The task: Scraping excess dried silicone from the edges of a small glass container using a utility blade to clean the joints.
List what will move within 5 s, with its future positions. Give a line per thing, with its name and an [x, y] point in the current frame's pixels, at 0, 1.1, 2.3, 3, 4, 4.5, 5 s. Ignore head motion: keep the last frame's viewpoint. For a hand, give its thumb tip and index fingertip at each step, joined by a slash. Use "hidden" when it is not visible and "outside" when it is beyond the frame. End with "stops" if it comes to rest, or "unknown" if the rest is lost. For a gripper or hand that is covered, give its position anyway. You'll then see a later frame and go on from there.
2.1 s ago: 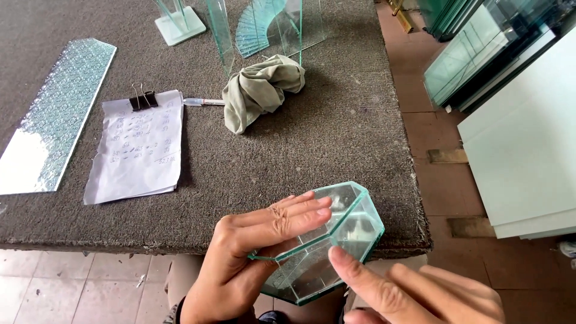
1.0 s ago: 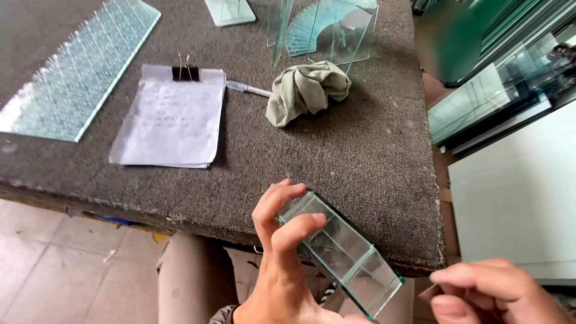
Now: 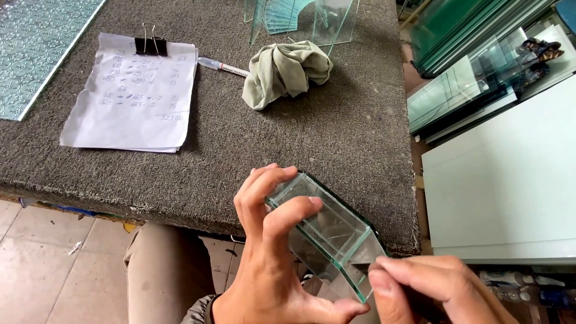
octagonal glass container: [324, 238] [338, 240] [339, 239] [337, 236] [334, 235] [335, 238] [341, 206]
utility blade: [363, 267] [376, 268] [372, 272] [374, 267] [370, 271] [373, 271] [380, 267]
left hand: [363, 310]/[312, 206] [382, 298]/[329, 214] [379, 300]/[329, 213] [379, 295]/[329, 212] [373, 284]/[327, 209] [378, 295]/[326, 211] [348, 199]/[351, 193]
right hand: [384, 268]/[384, 256] [395, 259]/[388, 266] [392, 262]/[380, 270] [392, 263]/[379, 274] [391, 265]/[376, 275] [395, 259]/[380, 272] [334, 191]/[347, 192]

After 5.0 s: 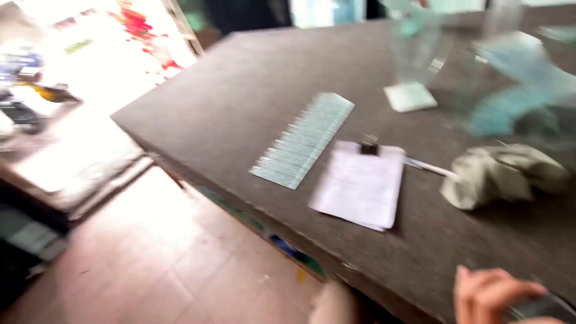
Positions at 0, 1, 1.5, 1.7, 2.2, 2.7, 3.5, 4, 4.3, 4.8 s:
octagonal glass container: [540, 311] outside outside outside outside outside [539, 312] [541, 315] [545, 316] [547, 318]
left hand: [552, 305]/[556, 300] outside/[529, 305] outside/[531, 309] outside/[535, 317] outside/[553, 315] outside outside/[529, 296] outside/[529, 300] outside/[533, 303] outside/[534, 304]
right hand: [517, 296]/[540, 303] outside outside outside outside outside outside outside outside outside

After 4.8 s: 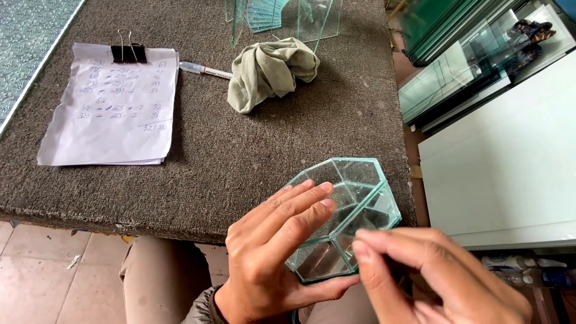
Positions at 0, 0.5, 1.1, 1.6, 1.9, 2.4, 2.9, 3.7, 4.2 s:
utility blade: [353, 237] [360, 228] [370, 220] [364, 230] [364, 230] [384, 201] [383, 202] [384, 204] [385, 210]
right hand: [367, 225]/[363, 228] [368, 226]/[361, 227] [374, 229]/[368, 227] [382, 219]/[375, 224] [380, 222]/[373, 224] [393, 206]/[390, 210] [400, 199]/[394, 207] [402, 203]/[394, 211] [403, 203]/[395, 211]

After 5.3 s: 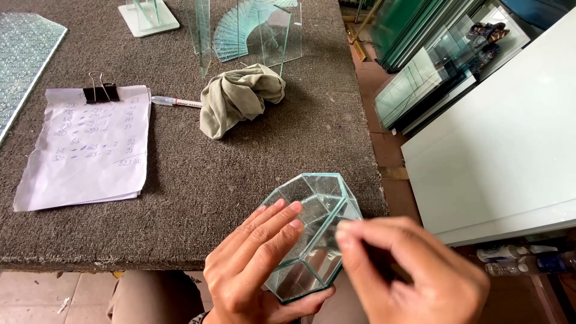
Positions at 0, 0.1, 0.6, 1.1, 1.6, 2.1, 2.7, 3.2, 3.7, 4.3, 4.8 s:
octagonal glass container: [308, 237] [308, 236] [309, 236] [311, 234] [310, 237] [309, 237] [309, 239] [310, 237] [297, 229] [284, 231] [280, 236]
utility blade: [335, 226] [340, 217] [349, 252] [335, 254] [319, 255] [311, 260] [313, 260] [334, 245] [334, 229] [278, 229] [268, 236]
left hand: [333, 293]/[299, 227] [333, 294]/[300, 227] [335, 292]/[301, 226] [334, 290]/[302, 226] [329, 300]/[301, 228] [328, 298]/[301, 227] [324, 304]/[300, 228] [333, 296]/[300, 232] [313, 291]/[252, 268] [283, 287]/[257, 222] [280, 290]/[257, 227]
right hand: [346, 223]/[342, 226] [347, 222]/[344, 225] [355, 245]/[352, 218] unknown

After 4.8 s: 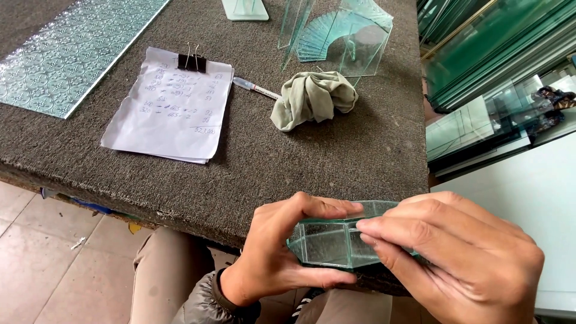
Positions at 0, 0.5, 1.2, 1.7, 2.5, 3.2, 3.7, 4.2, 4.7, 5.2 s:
octagonal glass container: [347, 235] [349, 234] [349, 237] [354, 235] [368, 237] [339, 196] [339, 196] [339, 196] [330, 199] [329, 234]
utility blade: [354, 230] [370, 231] [353, 231] [417, 243] [456, 273] [456, 295] [443, 296] [443, 311] [399, 298] [396, 308]
left hand: [353, 285]/[336, 219] [353, 284]/[335, 219] [354, 287]/[338, 222] [355, 283]/[342, 218] [369, 275]/[358, 232] [280, 252]/[269, 198] [380, 239]/[383, 200] [358, 242]/[377, 186] [327, 253]/[348, 216] [337, 266]/[340, 248]
right hand: [371, 227]/[367, 226] [382, 226]/[383, 231] [365, 226]/[362, 228] [429, 244]/[424, 240] [471, 271]/[458, 269] [460, 307]/[467, 277] [451, 310]/[452, 299] [458, 321]/[452, 319] [414, 304]/[406, 305] [418, 318]/[406, 321]

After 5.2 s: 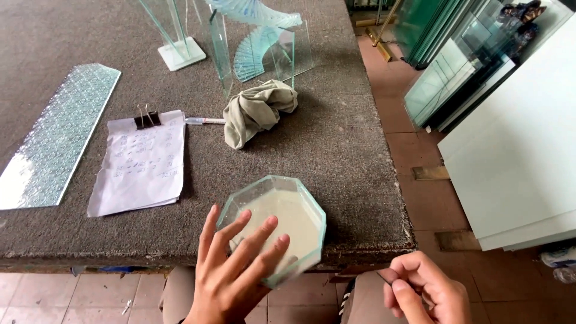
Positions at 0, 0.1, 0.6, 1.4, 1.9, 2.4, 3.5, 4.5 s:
octagonal glass container: [271, 230] [270, 238] [261, 222] [266, 205] [254, 186] [227, 230] [209, 250] [278, 272]
utility blade: [376, 275] [368, 275] [349, 272] [345, 272] [349, 282] [336, 277] [337, 277] [344, 320]
left hand: [289, 256]/[282, 240] [286, 262]/[268, 239] [274, 245]/[248, 212] [271, 224]/[279, 203] [251, 197]/[262, 166] [209, 256]/[212, 243] outside/[235, 266] outside/[222, 280]
right hand: [397, 278]/[388, 285] [397, 278]/[388, 285] [375, 266]/[367, 274] [364, 269]/[355, 273] [362, 282]/[355, 287] [355, 277]/[350, 274] [360, 279]/[355, 264] [342, 313]/[343, 320]

